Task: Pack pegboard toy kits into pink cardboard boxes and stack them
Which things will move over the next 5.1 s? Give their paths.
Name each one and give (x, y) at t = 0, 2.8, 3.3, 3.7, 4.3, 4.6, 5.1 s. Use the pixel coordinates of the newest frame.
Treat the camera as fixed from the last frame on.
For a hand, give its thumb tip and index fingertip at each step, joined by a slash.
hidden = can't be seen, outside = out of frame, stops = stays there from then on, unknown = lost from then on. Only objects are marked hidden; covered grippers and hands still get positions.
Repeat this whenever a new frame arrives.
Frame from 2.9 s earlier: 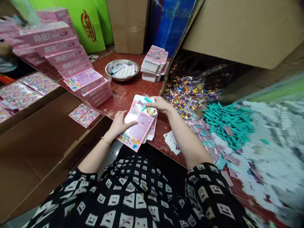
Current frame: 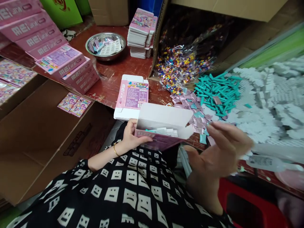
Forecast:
pink cardboard box: (161, 130) (52, 52) stops
pink cardboard box: (133, 96) (133, 101) (141, 110) (156, 130) (150, 132) (149, 133) (153, 134)
left hand: (152, 142)/(142, 123) (89, 88)/(84, 83) (140, 116)/(139, 106) (154, 129)/(152, 115) (153, 118)/(144, 115) (150, 118)/(146, 112) (156, 123)/(146, 118)
right hand: (173, 142)/(196, 124) (134, 88)/(136, 81) (141, 88)/(145, 92) (174, 113)/(184, 103) (163, 118)/(166, 113) (159, 119)/(159, 119) (162, 136)/(162, 119)

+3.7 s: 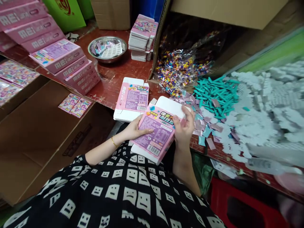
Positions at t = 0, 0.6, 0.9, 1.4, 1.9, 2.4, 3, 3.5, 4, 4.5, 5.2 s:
pink cardboard box: (156, 132) (150, 133) (149, 134) (152, 135) (163, 147) (164, 149) (146, 124) (146, 123) (131, 109) (129, 110) (129, 107)
white pattern card: hidden hidden hidden hidden (172, 115) (172, 115) (169, 113) (169, 113) (181, 51) (180, 45) (173, 128)
left hand: (153, 130)/(151, 116) (152, 119)/(143, 117) (150, 119)/(145, 113) (155, 124)/(146, 119) (154, 142)/(158, 131) (162, 152)/(156, 144) (144, 130)/(136, 121) (143, 129)/(136, 121) (131, 94)/(125, 96) (128, 95)/(121, 96) (173, 136)/(171, 136)
right hand: (173, 115)/(183, 105) (162, 119)/(166, 114) (158, 120)/(158, 121) (161, 137)/(161, 120) (183, 158)/(180, 153) (168, 129)/(168, 134) (167, 115)/(173, 107) (169, 110)/(173, 109) (186, 48)/(187, 51) (182, 43)/(192, 39) (184, 120)/(190, 110)

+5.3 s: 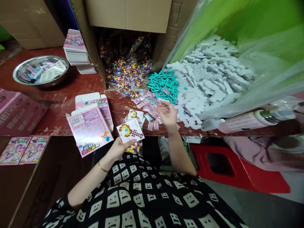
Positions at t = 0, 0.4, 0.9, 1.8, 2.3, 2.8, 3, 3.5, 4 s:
pink cardboard box: (89, 129) (89, 129) (89, 129) (89, 129) (89, 129) (89, 129) (91, 129) (101, 137) (118, 138)
white pattern card: (130, 131) (131, 127) (132, 125) (130, 129) (131, 134) (112, 130) (103, 102) hidden hidden
clear bag of colorful beads: (133, 148) (134, 141) (135, 139) (133, 141) (136, 147) (100, 119) (87, 109) (80, 138) hidden
white plastic pegboard: hidden hidden (161, 108) (130, 127) (130, 135) (111, 128) (93, 97) (88, 122) (99, 147)
teal plastic tool: hidden hidden hidden hidden (132, 130) (114, 120) (100, 91) (96, 112) (110, 150)
left hand: (137, 140)/(138, 139) (135, 132)/(133, 130) (136, 132)/(134, 127) (134, 129)/(133, 126) (138, 140)/(135, 127) (118, 135)/(109, 120) (90, 132)/(59, 122) (92, 148)/(75, 137) (99, 164)/(88, 149)
right hand: (155, 109)/(157, 102) (165, 100)/(165, 100) (159, 100)/(158, 102) (171, 92)/(172, 94) (131, 121)/(132, 122) (109, 127)/(113, 117) (90, 90)/(95, 87) (87, 126)/(87, 109) (103, 159)/(92, 144)

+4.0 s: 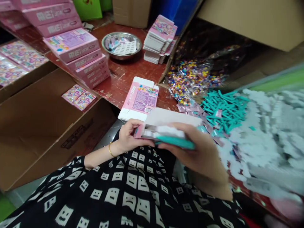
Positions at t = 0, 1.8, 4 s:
pink cardboard box: (164, 132) (170, 141) (163, 143)
white plastic pegboard: (164, 132) (158, 142) hidden
left hand: (152, 144)/(141, 125) (161, 147)/(149, 131) (161, 134)/(154, 120)

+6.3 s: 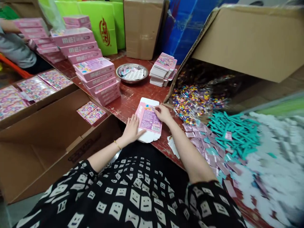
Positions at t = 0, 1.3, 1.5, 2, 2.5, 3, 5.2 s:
pink cardboard box: (148, 119) (167, 164) (166, 164) (165, 164) (193, 198) (177, 180) (143, 137)
white pattern card: hidden hidden hidden (183, 143) (183, 143) (178, 142) (260, 175)
left hand: (144, 128)/(137, 114) (174, 148)/(164, 136) (173, 148)/(168, 141) (177, 152)/(170, 144) (181, 180)/(187, 161) (169, 187)/(169, 164) (145, 150)/(137, 139)
right hand: (154, 111)/(154, 110) (186, 152)/(187, 150) (181, 150)/(179, 149) (180, 157)/(179, 148) (214, 211)/(194, 201) (176, 145)/(184, 135) (257, 174)/(267, 172)

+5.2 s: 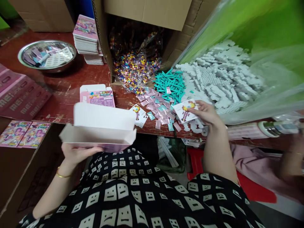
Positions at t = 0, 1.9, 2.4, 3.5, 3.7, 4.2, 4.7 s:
pink cardboard box: (100, 131) (88, 112) (87, 117) stops
white pattern card: (186, 110) (172, 102) (175, 103) (177, 105) (178, 99) (145, 65) (133, 70)
white plastic pegboard: hidden hidden (143, 125) (132, 126) (143, 114) (149, 116) (149, 116)
left hand: (100, 145)/(87, 139) (106, 115)/(90, 98) (147, 126)/(144, 127) (135, 120)/(133, 120) (144, 112)/(142, 109) (140, 120)/(139, 107) (135, 121)/(135, 112)

